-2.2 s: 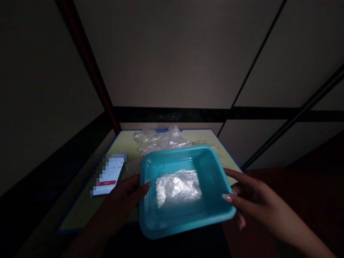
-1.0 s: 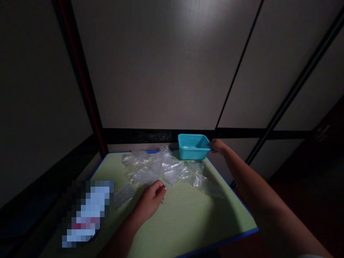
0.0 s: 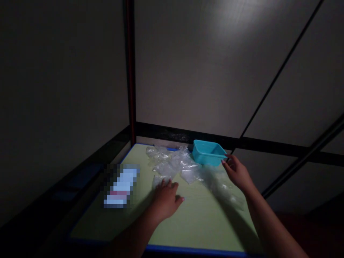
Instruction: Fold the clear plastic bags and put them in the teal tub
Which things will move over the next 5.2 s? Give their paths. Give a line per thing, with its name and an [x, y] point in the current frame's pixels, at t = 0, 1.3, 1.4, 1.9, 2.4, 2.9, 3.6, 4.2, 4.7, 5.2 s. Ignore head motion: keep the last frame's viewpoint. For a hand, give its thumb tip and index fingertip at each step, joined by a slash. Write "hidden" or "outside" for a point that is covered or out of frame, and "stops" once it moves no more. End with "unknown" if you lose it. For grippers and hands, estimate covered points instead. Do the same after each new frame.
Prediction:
teal plastic tub: [209, 153] [215, 165] stops
clear plastic bag: [166, 179] [171, 182] [173, 182] [181, 191] [181, 197] [185, 181] [182, 179] [188, 181] [203, 176] [209, 184]
left hand: [182, 197]/[179, 185] [167, 168]/[165, 167] [170, 170]/[166, 169] [183, 191]/[184, 174] [180, 177]/[184, 174] [167, 165]/[170, 158] [175, 169]/[175, 170] [184, 167]/[183, 172] [186, 177]/[182, 175] [179, 173]/[174, 170]
right hand: [221, 161]/[223, 157] [176, 176]/[177, 179] [179, 173]/[180, 177] [180, 175]/[185, 179] [178, 176]/[184, 183] [193, 164]/[195, 175] [185, 170]/[187, 164] [189, 169]/[189, 170] [204, 154]/[206, 159] [215, 154]/[219, 158]

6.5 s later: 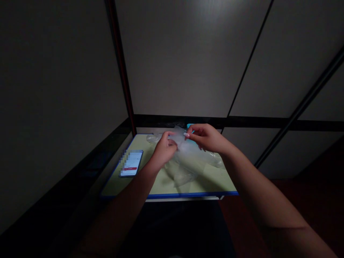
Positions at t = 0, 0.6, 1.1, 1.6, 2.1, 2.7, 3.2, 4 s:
clear plastic bag: [185, 159] [185, 157] [191, 145] [189, 150] [185, 151] [190, 152] [174, 155] [177, 170]
left hand: [176, 147]/[176, 134] [171, 144]/[168, 138] [191, 159]/[184, 137] [177, 140]/[180, 135] [160, 129]/[164, 135] [173, 142]/[172, 140] [157, 142]/[156, 140] [168, 148]/[171, 145]
right hand: [182, 136]/[187, 140] [192, 131]/[196, 136] [201, 123]/[203, 128] [202, 124]/[204, 130] [202, 134]/[204, 138] [207, 134]/[210, 138] [188, 148]/[191, 153] [191, 159]/[191, 164]

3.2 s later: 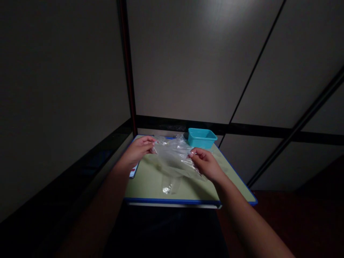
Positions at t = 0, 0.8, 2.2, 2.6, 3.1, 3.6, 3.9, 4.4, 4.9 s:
clear plastic bag: [175, 159] [176, 174] [171, 182] [170, 181] [173, 180] [172, 180] [171, 180] [172, 178] [174, 180]
left hand: [159, 144]/[157, 142] [169, 151]/[171, 148] [161, 186]/[162, 175] [159, 175]/[158, 173] [167, 182]/[167, 175] [160, 179]/[160, 176] [152, 177]/[153, 173] [192, 195]/[184, 176] [162, 189]/[160, 173]
right hand: [189, 153]/[192, 157] [191, 164]/[191, 169] [189, 181]/[189, 169] [183, 180]/[185, 169] [182, 179]/[185, 168] [182, 180]/[185, 169] [182, 180]/[186, 169] [184, 182]/[189, 167] [186, 187]/[191, 171]

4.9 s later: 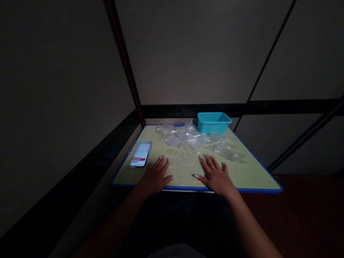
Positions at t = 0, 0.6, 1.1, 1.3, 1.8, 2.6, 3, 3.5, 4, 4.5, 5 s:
left hand: [172, 176]/[169, 161] [217, 173]/[207, 159] [214, 175]/[203, 159] [214, 175]/[202, 159] [209, 172]/[198, 158] [177, 173]/[175, 160] [181, 171]/[175, 156] [197, 167]/[199, 156] unknown
right hand: [196, 174]/[201, 158] [208, 171]/[203, 159] [206, 170]/[202, 159] [205, 171]/[201, 160] [204, 171]/[201, 160] stops

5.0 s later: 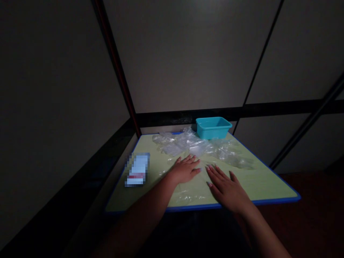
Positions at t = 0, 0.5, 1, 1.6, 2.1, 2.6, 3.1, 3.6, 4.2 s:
left hand: [201, 170]/[201, 160] [194, 163]/[189, 153] [197, 174]/[191, 157] [193, 170]/[191, 158] [196, 171]/[197, 158] [197, 173]/[196, 159] [203, 177]/[204, 164] [194, 169]/[194, 157] [199, 169]/[198, 159]

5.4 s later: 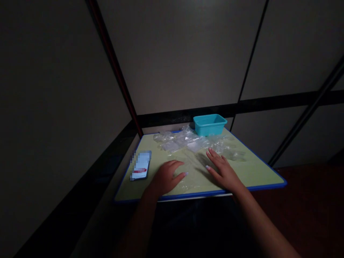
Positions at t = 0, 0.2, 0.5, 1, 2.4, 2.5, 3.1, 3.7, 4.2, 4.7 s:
left hand: [185, 175]/[185, 165] [184, 208]/[182, 177] [179, 199]/[184, 181] [176, 196]/[184, 185] [180, 168]/[184, 172] [179, 165]/[183, 168] [193, 179]/[187, 160] [178, 187]/[181, 185] [177, 191]/[185, 187] [177, 175]/[178, 180]
right hand: [207, 168]/[205, 153] [204, 186]/[202, 163] [204, 197]/[201, 172] [210, 194]/[202, 176] [212, 171]/[211, 175] [211, 168]/[211, 173] [206, 158]/[206, 162] [220, 182]/[214, 180] [222, 186]/[215, 183] [214, 166]/[217, 172]

